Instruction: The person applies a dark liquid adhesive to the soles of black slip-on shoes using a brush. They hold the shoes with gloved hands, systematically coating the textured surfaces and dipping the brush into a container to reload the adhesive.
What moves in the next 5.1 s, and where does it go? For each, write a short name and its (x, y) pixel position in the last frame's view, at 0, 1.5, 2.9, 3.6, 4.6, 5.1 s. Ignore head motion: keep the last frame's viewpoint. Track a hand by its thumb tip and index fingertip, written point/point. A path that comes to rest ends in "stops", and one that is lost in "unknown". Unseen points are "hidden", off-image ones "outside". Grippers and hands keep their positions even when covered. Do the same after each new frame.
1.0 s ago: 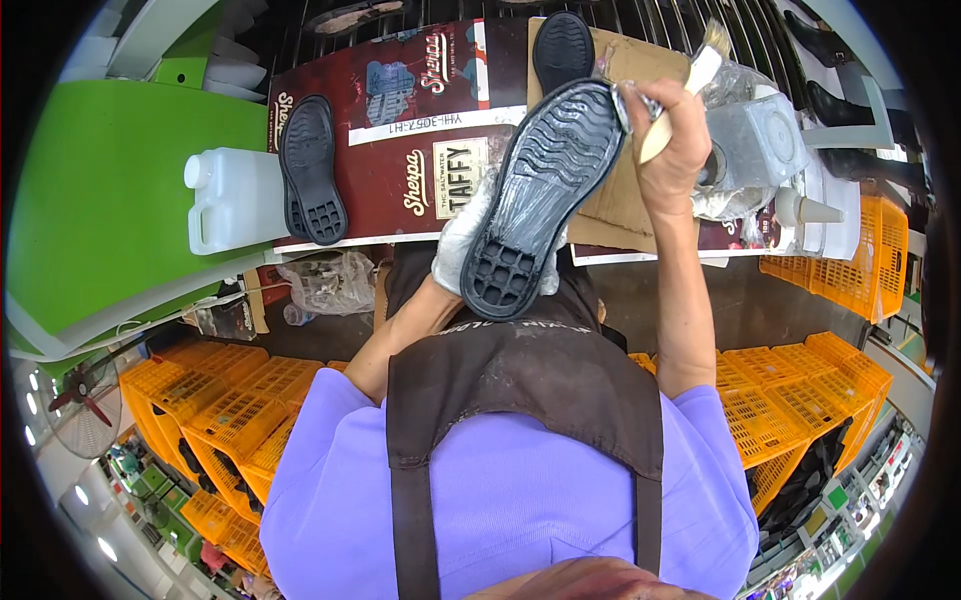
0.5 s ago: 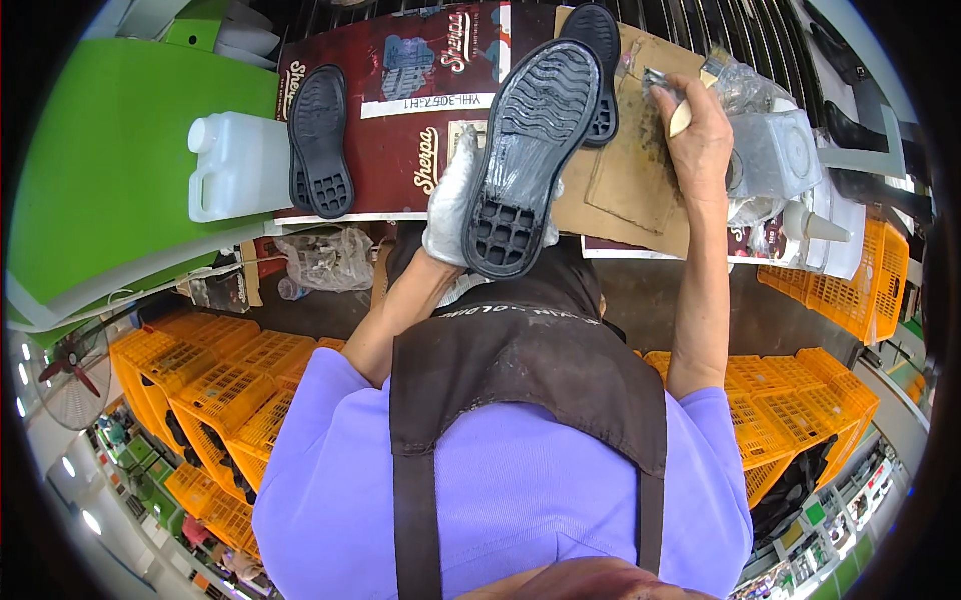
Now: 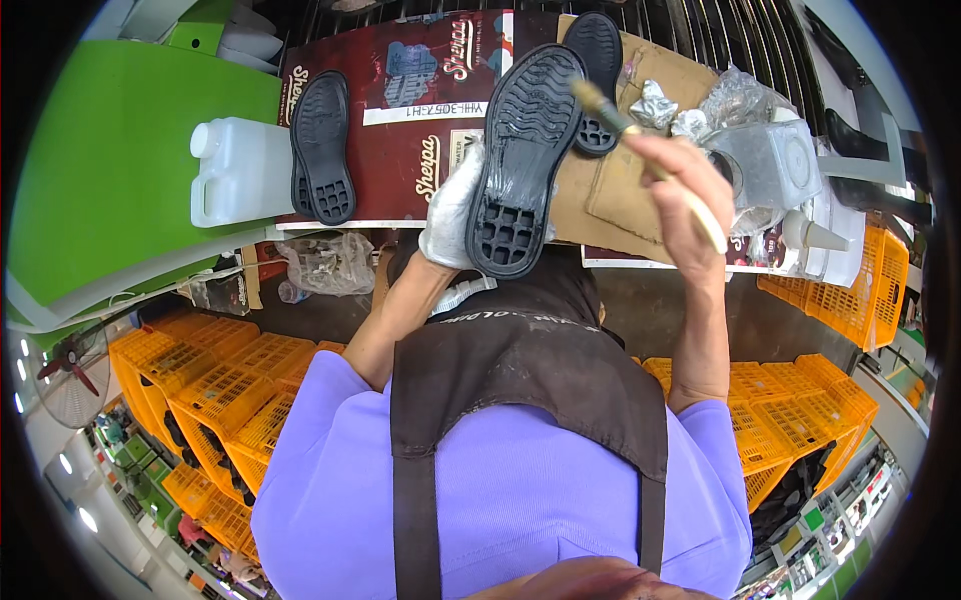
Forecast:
black rubber shoe sole: (522, 159) (526, 165) (505, 117) (591, 76) (594, 84) (594, 84)
paintbrush with pale handle: (649, 154) (592, 190) (688, 225) (692, 229) (658, 216) (628, 203)
left hand: (467, 143)/(535, 146) (492, 160)/(532, 158) (458, 115)/(518, 110) (542, 50)/(564, 67) (476, 132)/(477, 111) (479, 132)/(481, 113)
right hand: (644, 175)/(639, 140) (577, 205)/(570, 186) (703, 223)/(682, 217) (708, 231)/(689, 221) (670, 209)/(649, 207) (639, 196)/(615, 196)

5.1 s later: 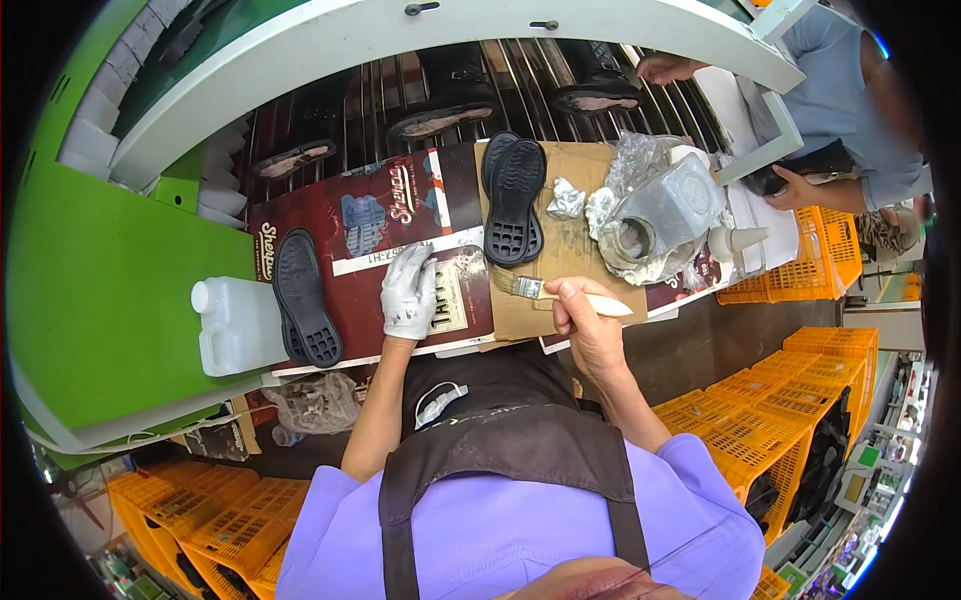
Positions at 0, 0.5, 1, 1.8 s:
paintbrush with pale handle: (560, 292) (536, 302) (486, 310) (442, 352)
right hand: (566, 285)/(549, 291) (543, 290)/(529, 295) (491, 303)/(480, 307) (431, 352)/(425, 339)

